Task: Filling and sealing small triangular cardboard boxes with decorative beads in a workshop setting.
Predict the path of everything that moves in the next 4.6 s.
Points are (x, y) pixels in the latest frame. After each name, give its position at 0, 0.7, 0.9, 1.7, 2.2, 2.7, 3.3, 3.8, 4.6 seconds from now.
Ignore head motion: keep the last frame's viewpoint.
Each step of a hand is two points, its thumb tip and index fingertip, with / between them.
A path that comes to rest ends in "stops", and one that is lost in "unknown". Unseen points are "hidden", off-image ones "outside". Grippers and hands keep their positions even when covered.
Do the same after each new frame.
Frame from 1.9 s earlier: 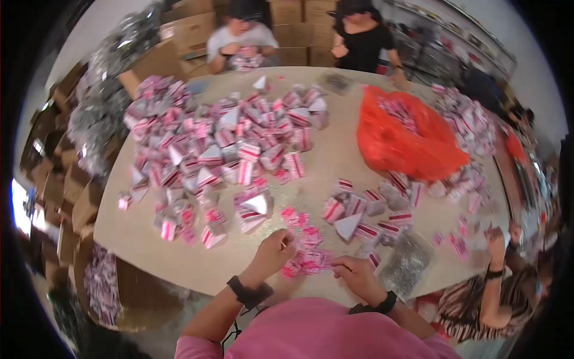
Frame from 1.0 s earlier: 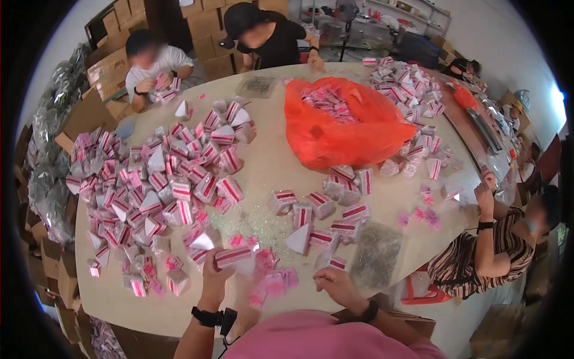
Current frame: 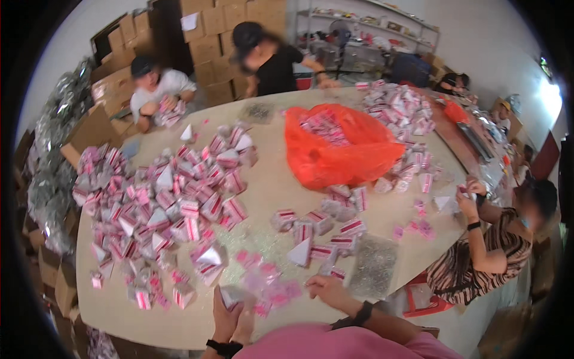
triangular cake-slice box with pink stripes: (231, 297) (228, 283) (229, 283) (232, 280) (226, 272) (232, 272) (160, 282) (152, 270) (152, 270)
left hand: (239, 304)/(219, 286) (218, 292)/(238, 274) (223, 291)/(238, 273) (239, 294)/(233, 266) (237, 284)/(237, 287) (242, 286)/(240, 287) (168, 286)/(171, 285) (178, 277)/(171, 270) (249, 267)/(240, 253)
right hand: (309, 289)/(306, 288) (256, 291)/(249, 287) (252, 291)/(247, 286) (257, 288)/(257, 286) (256, 283)/(253, 277) (251, 274)/(251, 267) (356, 276)/(355, 277) (369, 278)/(369, 274) (373, 277)/(374, 272)

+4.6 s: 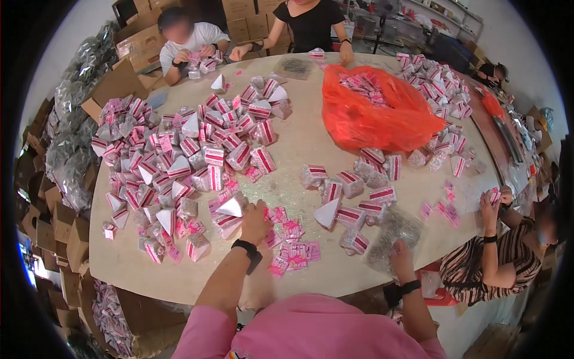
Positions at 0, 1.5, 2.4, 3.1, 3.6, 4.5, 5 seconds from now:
small pink tag: hidden (293, 247) (311, 258) (312, 278) (312, 271) (315, 282) (303, 261)
left hand: (270, 223)/(262, 207) (289, 239)/(288, 237) (295, 252)/(299, 250) (307, 271)/(308, 247) (305, 269)/(304, 243) (303, 272)/(312, 253) (299, 263)/(295, 267)
right hand: (394, 252)/(395, 248) (399, 240)/(397, 239) (335, 256)/(334, 253) (317, 256)/(316, 255) (315, 249)/(312, 250) (304, 265)/(303, 270) (306, 264)/(307, 261)

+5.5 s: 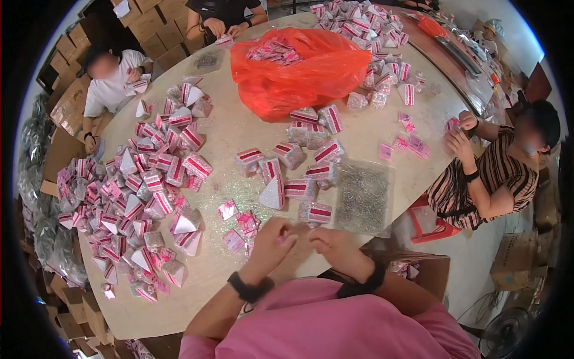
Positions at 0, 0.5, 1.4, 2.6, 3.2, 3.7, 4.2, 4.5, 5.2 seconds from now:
triangular cake-slice box with pink stripes: (316, 213) (309, 213) (250, 234) (249, 227) (244, 233) (151, 245) (165, 255) stops
small glossy pink tag: (227, 210) (227, 210) (227, 210) (227, 210) (227, 210) (227, 210) (227, 210) (227, 210) (242, 209)
left hand: (293, 235)/(290, 230) (302, 231)/(297, 203) (269, 251)/(243, 229) (270, 244)/(238, 226) (253, 250)/(226, 233) (181, 252)/(168, 243) (224, 220)/(216, 208) (229, 219)/(220, 214) (236, 218)/(233, 207)
right hand: (312, 243)/(311, 239) (341, 240)/(340, 240) (281, 249)/(274, 242) (278, 243)/(276, 238) (257, 244)/(261, 241) (366, 205)/(367, 198) (369, 208)/(369, 206) (375, 207)/(374, 206) (372, 203)/(369, 203)

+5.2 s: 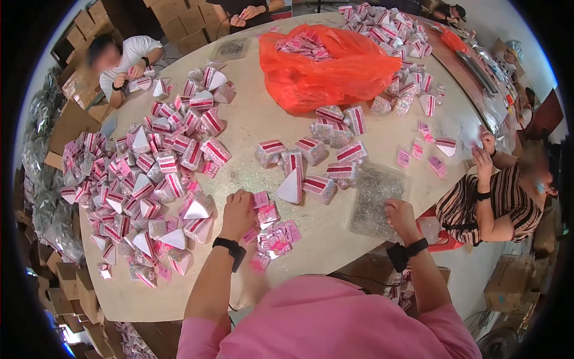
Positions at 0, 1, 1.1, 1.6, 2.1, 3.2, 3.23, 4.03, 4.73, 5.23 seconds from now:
triangular cake-slice box with pink stripes: (290, 188) (290, 188) (290, 188) (290, 188) (290, 188) (290, 188) (290, 188) (285, 193) (267, 231) (258, 224)
small glossy pink tag: (260, 199) (266, 225) (271, 229) (271, 234) (280, 251) (282, 238) (283, 238) hidden hidden hidden
left hand: (251, 208)/(249, 196) (268, 230)/(269, 236) (273, 234)/(273, 240) (269, 243)/(260, 232) (267, 236)/(267, 234) (280, 239)/(281, 249) (282, 238)/(283, 247) (279, 189)/(282, 180) (252, 227)/(267, 212) (262, 241)/(250, 209)
right hand: (388, 207)/(385, 207) (309, 213)/(310, 209) (298, 215)/(300, 213) (287, 219)/(285, 221) (280, 232)/(275, 234) (290, 252)/(289, 242) (291, 250)/(290, 241) (343, 228)/(341, 226) (285, 240)/(279, 238) (284, 241)/(276, 237)

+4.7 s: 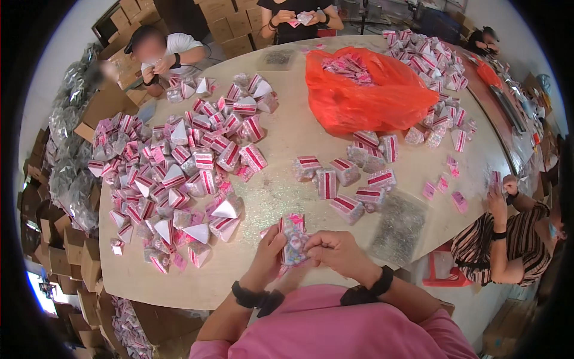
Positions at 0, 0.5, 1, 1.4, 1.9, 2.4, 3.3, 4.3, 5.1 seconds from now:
triangular cake-slice box with pink stripes: (293, 241) (286, 232) (289, 232) (289, 233) (289, 235) (287, 240) (234, 227) (193, 207) (193, 207)
left hand: (281, 234)/(296, 222) (288, 249)/(280, 218) (296, 248)/(282, 216) (301, 249)/(282, 216) (303, 252)/(281, 217) (303, 253)/(279, 222) (249, 240)/(227, 219) (268, 240)/(261, 231) (271, 233)/(271, 227)
right hand: (309, 252)/(304, 249) (308, 252)/(302, 247) (311, 249)/(312, 247) (311, 250)/(311, 245) (314, 247)/(310, 244) (314, 250)/(315, 249) (340, 241)/(339, 241) (408, 230)/(406, 227) (407, 228)/(405, 226)

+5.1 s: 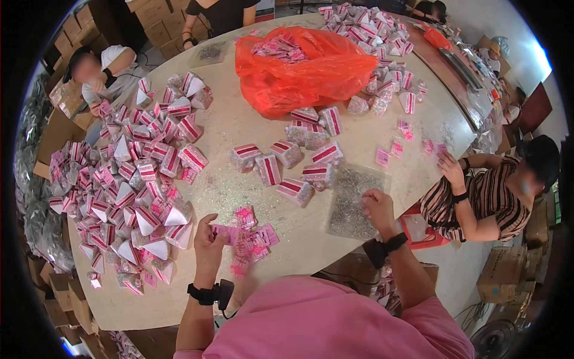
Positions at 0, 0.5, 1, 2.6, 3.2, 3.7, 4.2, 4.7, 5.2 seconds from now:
small pink tag: (224, 235) (277, 238) (334, 238) (276, 257) (240, 255) (219, 246) (232, 252) (236, 251) (241, 257)
left hand: (222, 232)/(221, 226) (303, 222)/(299, 222) (350, 208)/(347, 215) (287, 220)/(289, 234) (235, 215)/(243, 237) (204, 214)/(216, 235) (216, 218)/(237, 221) (226, 242)/(220, 236) (225, 246)/(220, 242)
right hand: (365, 200)/(362, 199) (364, 197)/(363, 194) (366, 198)/(364, 194) (300, 226)/(299, 221) (279, 210)/(276, 211) (245, 229)/(243, 223) (227, 240)/(230, 239) (230, 235)/(231, 234) (232, 238)/(230, 240)

